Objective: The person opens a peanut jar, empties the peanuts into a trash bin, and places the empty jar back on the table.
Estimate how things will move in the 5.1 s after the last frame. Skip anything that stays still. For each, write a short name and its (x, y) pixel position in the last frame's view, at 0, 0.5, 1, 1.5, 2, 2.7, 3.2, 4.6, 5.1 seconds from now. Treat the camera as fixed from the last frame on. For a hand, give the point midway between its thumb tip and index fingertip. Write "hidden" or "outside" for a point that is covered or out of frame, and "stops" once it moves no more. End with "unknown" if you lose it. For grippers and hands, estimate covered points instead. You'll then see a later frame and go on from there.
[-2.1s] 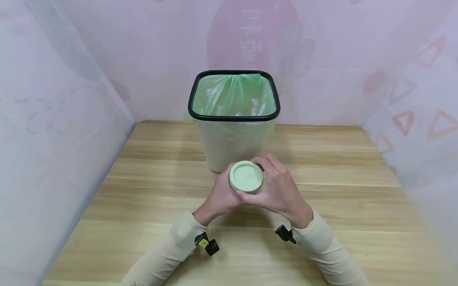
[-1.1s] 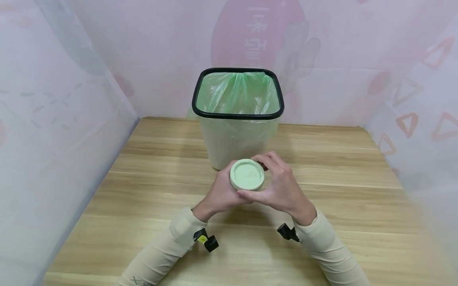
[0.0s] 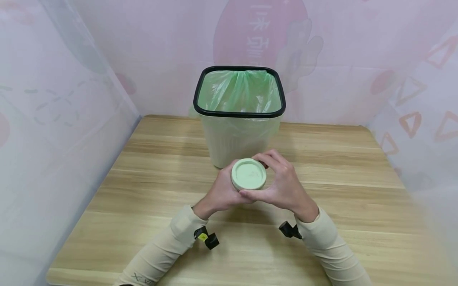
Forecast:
pale green jar lid: (248, 174) (250, 176) (250, 179) stops
left hand: (248, 180) (248, 181) (250, 184) (251, 188) (253, 191) (254, 186) stops
right hand: (240, 178) (241, 180) (241, 183) (242, 185) (244, 186) (245, 183) stops

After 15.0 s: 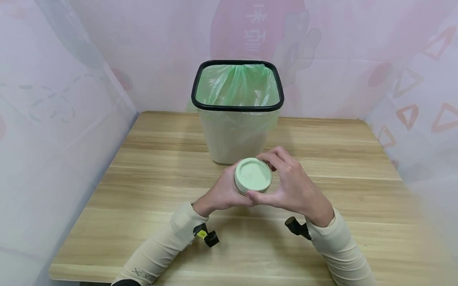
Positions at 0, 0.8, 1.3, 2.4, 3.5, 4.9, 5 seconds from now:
clear peanut jar: (251, 185) (251, 182) (247, 178) (233, 163) stops
pale green jar lid: (253, 175) (259, 172) (266, 166) (271, 162) (259, 176) stops
left hand: (252, 181) (254, 180) (251, 179) (237, 165) stops
right hand: (246, 178) (251, 174) (260, 168) (264, 166) (256, 177) (257, 182) (257, 182)

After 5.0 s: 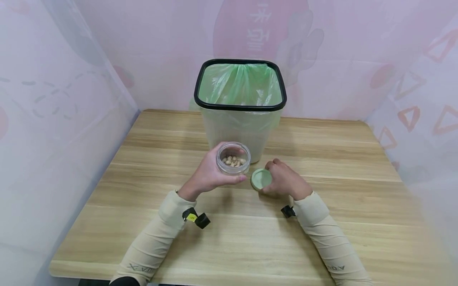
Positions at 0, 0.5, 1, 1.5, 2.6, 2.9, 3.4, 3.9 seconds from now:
clear peanut jar: (233, 160) (234, 160) (233, 160) (232, 158) (202, 149) (189, 140) (176, 125) (167, 103)
left hand: (237, 163) (237, 163) (236, 162) (235, 160) (207, 151) (195, 141) (183, 126) (175, 104)
right hand: (258, 181) (257, 181) (259, 172) (259, 165) (284, 138) (289, 123) (286, 98) (285, 88)

